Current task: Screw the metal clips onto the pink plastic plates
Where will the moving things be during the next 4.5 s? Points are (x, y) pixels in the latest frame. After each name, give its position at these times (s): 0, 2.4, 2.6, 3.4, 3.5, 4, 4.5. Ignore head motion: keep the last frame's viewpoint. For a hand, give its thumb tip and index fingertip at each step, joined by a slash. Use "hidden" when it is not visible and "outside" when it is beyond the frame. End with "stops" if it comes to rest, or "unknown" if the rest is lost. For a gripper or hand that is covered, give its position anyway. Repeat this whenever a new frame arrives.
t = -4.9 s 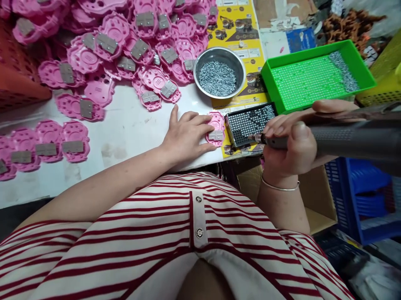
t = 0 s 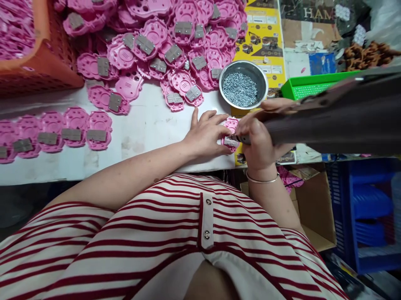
dark gray electric screwdriver: hidden hidden hidden (313, 197) (327, 215) (351, 204) (374, 175)
pink plastic plate with metal clip: (98, 131) (89, 131) (109, 139) (208, 137) (211, 139) (216, 141) (232, 147)
pink plastic plate with metal clip: (74, 127) (85, 122) (103, 127) (193, 125) (196, 127) (199, 127) (202, 129)
pink plastic plate with metal clip: (50, 133) (59, 122) (79, 125) (172, 123) (176, 126) (180, 127) (179, 129)
left hand: (231, 150)/(232, 135) (134, 143)/(126, 118) (144, 151)/(138, 125) (217, 149)/(215, 125) (220, 149)/(217, 125) (219, 145)/(220, 128) (225, 156)/(224, 148)

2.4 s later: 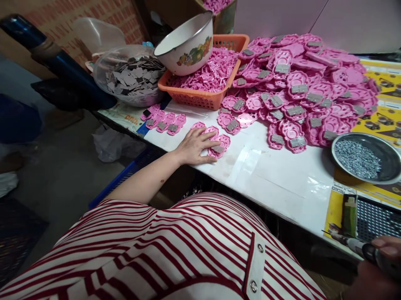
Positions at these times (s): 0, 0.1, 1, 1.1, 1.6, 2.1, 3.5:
pink plastic plate with metal clip: (220, 146) (227, 155) (298, 191) (301, 194) (306, 198) (314, 214) (315, 214)
pink plastic plate with metal clip: (210, 137) (217, 145) (281, 173) (282, 176) (285, 177) (285, 181) (281, 179)
pink plastic plate with metal clip: (198, 132) (205, 138) (264, 164) (266, 167) (268, 169) (263, 171) (263, 171)
left hand: (215, 162)/(220, 143) (219, 171)/(225, 151) (292, 209)/(295, 184) (296, 212)/(297, 185) (298, 207)/(302, 190) (300, 223)/(299, 212) (302, 218)/(296, 210)

